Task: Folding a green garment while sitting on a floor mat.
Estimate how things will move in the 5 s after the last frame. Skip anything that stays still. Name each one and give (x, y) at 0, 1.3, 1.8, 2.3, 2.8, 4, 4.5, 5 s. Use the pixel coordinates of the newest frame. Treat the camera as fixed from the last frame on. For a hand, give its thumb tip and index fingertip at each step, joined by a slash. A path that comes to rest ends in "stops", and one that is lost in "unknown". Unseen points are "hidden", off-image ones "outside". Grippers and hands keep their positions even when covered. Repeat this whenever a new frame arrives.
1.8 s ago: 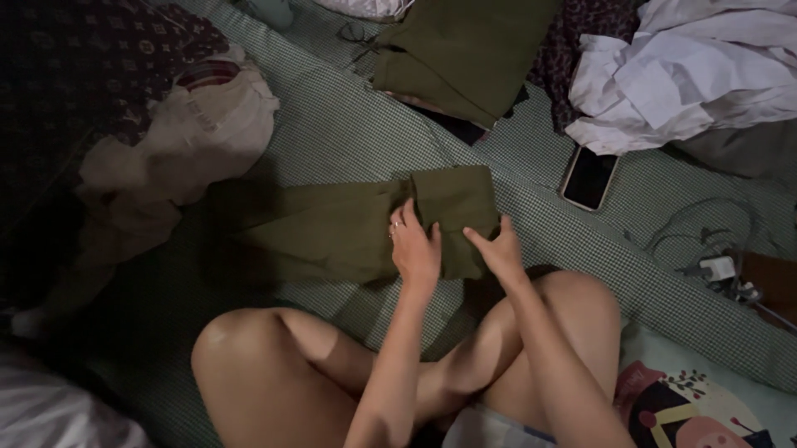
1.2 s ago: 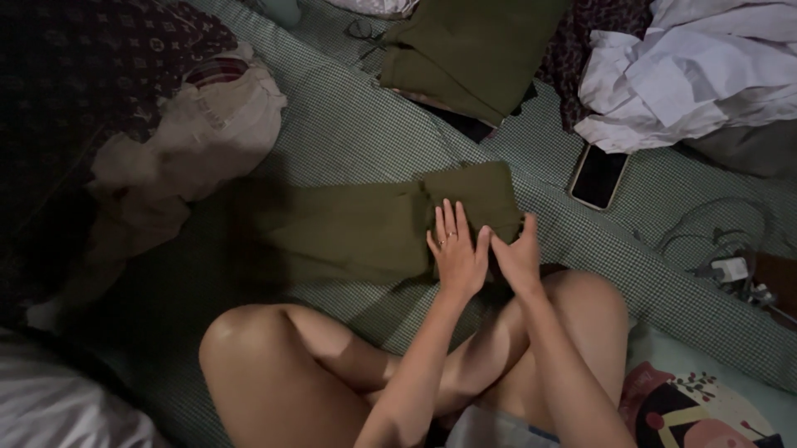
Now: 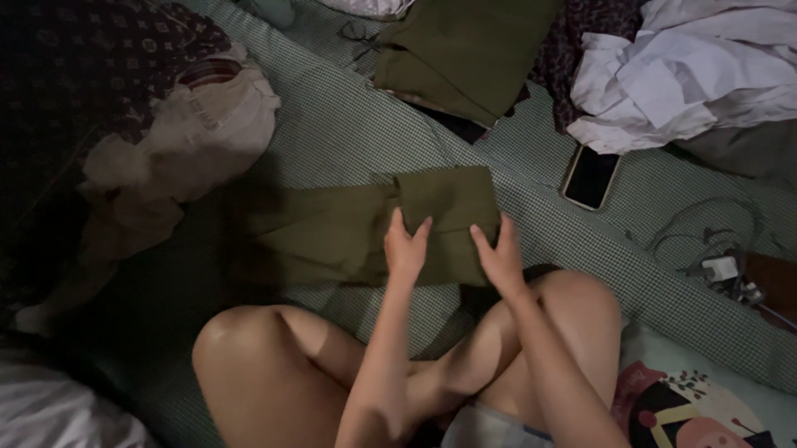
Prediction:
olive green buttoned blouse: (367, 231) (383, 227) (393, 222) (387, 214) (371, 227) (381, 227) stops
left hand: (430, 220)/(410, 210) (453, 220)/(438, 191) (427, 232)/(434, 221) (392, 223)/(392, 213) (331, 238)/(324, 228) (357, 228)/(341, 201) stops
right hand: (475, 228)/(497, 209) (474, 232)/(495, 212) (408, 261)/(430, 210) (399, 268)/(400, 235) (390, 272)/(388, 239) (439, 164)/(441, 173) (432, 159)/(445, 174) (475, 169)/(475, 184)

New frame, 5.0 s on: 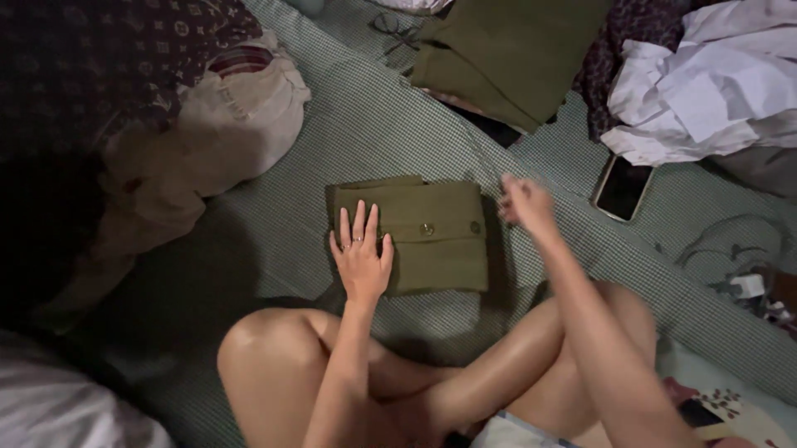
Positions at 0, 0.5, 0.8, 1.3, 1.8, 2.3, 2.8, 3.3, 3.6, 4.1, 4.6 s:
olive green buttoned blouse: (411, 236) (413, 227) (425, 201) (448, 216) (446, 213) (441, 219) (453, 223) (450, 225) (449, 226) (451, 228) (481, 206)
left hand: (386, 236)/(373, 206) (406, 236)/(372, 228) (353, 220)/(404, 187) (382, 224)/(411, 223) (405, 234)/(399, 227) (382, 170)/(368, 169) (418, 154)/(409, 148) (386, 150)/(388, 149) (371, 168)/(385, 174) (409, 183)/(397, 194) (435, 200)/(433, 182)
right hand: (509, 178)/(505, 192) (448, 231)/(457, 205) (459, 260)/(456, 222) (456, 300)/(430, 267) (447, 302)/(427, 265) (499, 162)/(505, 160) (520, 171)/(516, 166) (533, 177)/(529, 166) (548, 176)/(544, 174) (522, 197)/(520, 218) (509, 224)/(523, 201)

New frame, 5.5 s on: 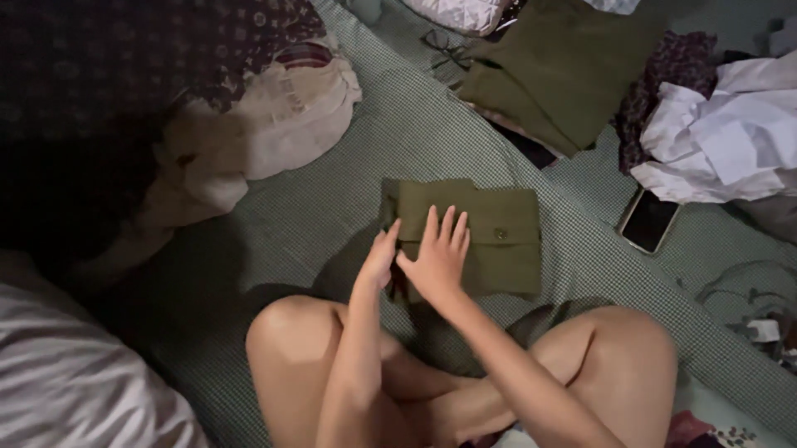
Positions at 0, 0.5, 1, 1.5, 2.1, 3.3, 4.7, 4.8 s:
olive green buttoned blouse: (468, 239) (455, 234) (409, 220) (391, 225) (429, 224) (427, 217) (465, 212) (466, 211)
left hand: (395, 222)/(404, 221) (396, 216)/(393, 221) (271, 200)/(263, 207) (301, 206)/(260, 183) (394, 239)/(364, 204) (335, 119)/(324, 107) (479, 236)/(476, 209) (479, 235)/(476, 214)
right hand: (403, 252)/(436, 207) (476, 216)/(478, 186) (566, 215)/(552, 211) (462, 247)/(506, 206) (602, 230)/(619, 218) (566, 105)/(581, 79) (585, 225)/(592, 209) (586, 225)/(586, 212)

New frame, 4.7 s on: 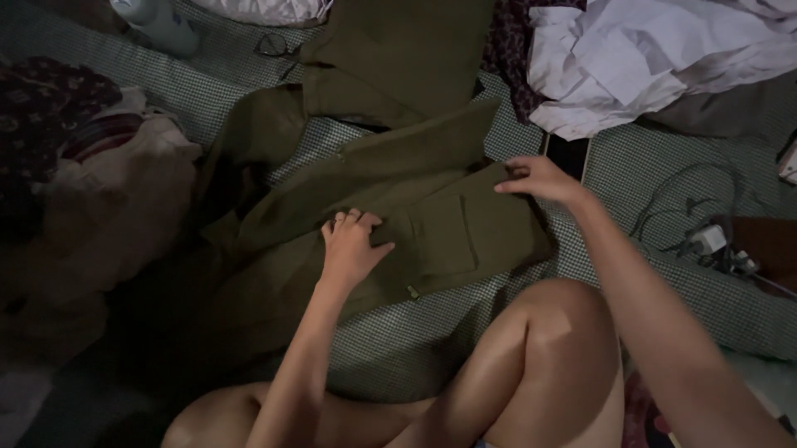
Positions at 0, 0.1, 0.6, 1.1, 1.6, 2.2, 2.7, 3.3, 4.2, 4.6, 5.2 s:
olive green buttoned blouse: (367, 224) (366, 224) (356, 224) (344, 238) (331, 241) (321, 239) (331, 233) (336, 228) (336, 231) (330, 238) (320, 249)
left hand: (387, 247)/(374, 219) (387, 247)/(376, 225) (376, 231)/(361, 216) (389, 237)/(367, 202) (333, 300)/(320, 285) (323, 308)/(301, 308) (245, 330)/(202, 323) (183, 341)/(172, 327) (178, 346)/(157, 344) (188, 344)/(166, 347) (172, 363)/(127, 359)
right hand: (497, 189)/(504, 163) (497, 191)/(497, 170) (487, 161)/(489, 145) (493, 225)/(487, 204) (445, 211)/(460, 193) (472, 183)/(482, 178) (472, 185)/(475, 176) (481, 181)/(487, 175) (524, 228)/(547, 226) (517, 220)/(544, 212) (529, 216)/(546, 191)

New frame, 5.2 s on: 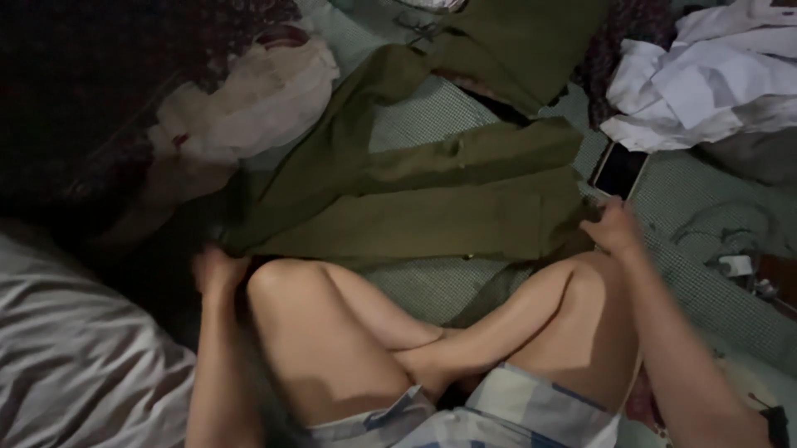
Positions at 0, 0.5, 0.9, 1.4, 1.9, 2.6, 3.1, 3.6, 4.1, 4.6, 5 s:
olive green buttoned blouse: (398, 199) (405, 208) (410, 204) (426, 203) (445, 193) (451, 193) (459, 186) (458, 192) (430, 196) (425, 197) (421, 204)
left hand: (250, 256)/(218, 241) (346, 219)/(331, 210) (342, 213)/(334, 206) (481, 220)/(485, 197) (567, 190)/(569, 181) (572, 203)/(588, 192) (577, 189)/(584, 176) (575, 221)/(587, 190) (557, 219)/(559, 190) (533, 222)/(538, 204) (483, 213)/(486, 202)
right hand: (582, 225)/(601, 209) (573, 200)/(574, 195) (607, 194)/(604, 194) (583, 189)/(587, 191) (590, 200)/(592, 203) (591, 212)/(592, 211) (596, 217)/(595, 218) (605, 220)/(607, 212) (582, 247)/(594, 254) (602, 217)/(610, 224) (584, 134)/(593, 141)

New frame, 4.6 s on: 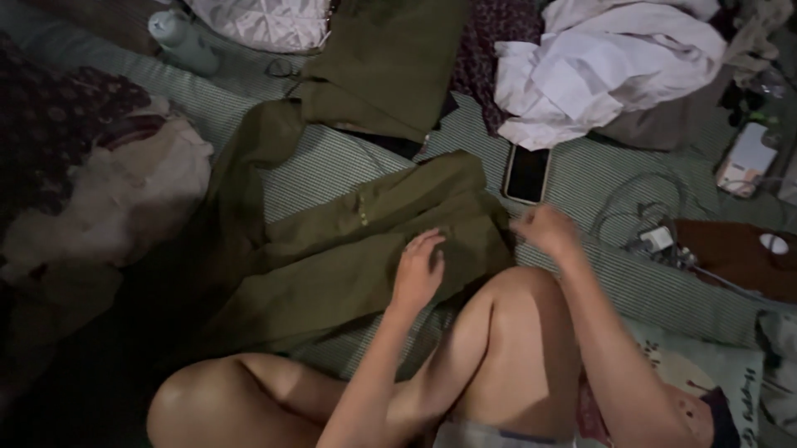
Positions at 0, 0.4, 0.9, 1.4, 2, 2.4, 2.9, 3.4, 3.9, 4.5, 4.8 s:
olive green buttoned blouse: (330, 255) (333, 257) (328, 260) (327, 264) (323, 268) (324, 267) (323, 274) (317, 271) (320, 267) (301, 265) (319, 256)
left hand: (440, 257)/(440, 237) (388, 262)/(389, 248) (313, 240)/(338, 234) (316, 268)/(327, 254) (329, 283)/(335, 281) (334, 280)/(339, 286) (333, 287)/(338, 287) (345, 289)/(344, 291) (349, 289)/(340, 296) (216, 284)/(210, 290) (213, 292)/(221, 301)
right hand: (511, 227)/(523, 229) (472, 149)/(484, 151) (518, 166)/(520, 179) (515, 232)/(516, 226) (511, 240)/(520, 219) (498, 231)/(509, 223) (508, 236)/(516, 211) (377, 275)/(380, 238) (440, 207)/(463, 181) (277, 168)/(285, 154) (249, 172)/(261, 173)

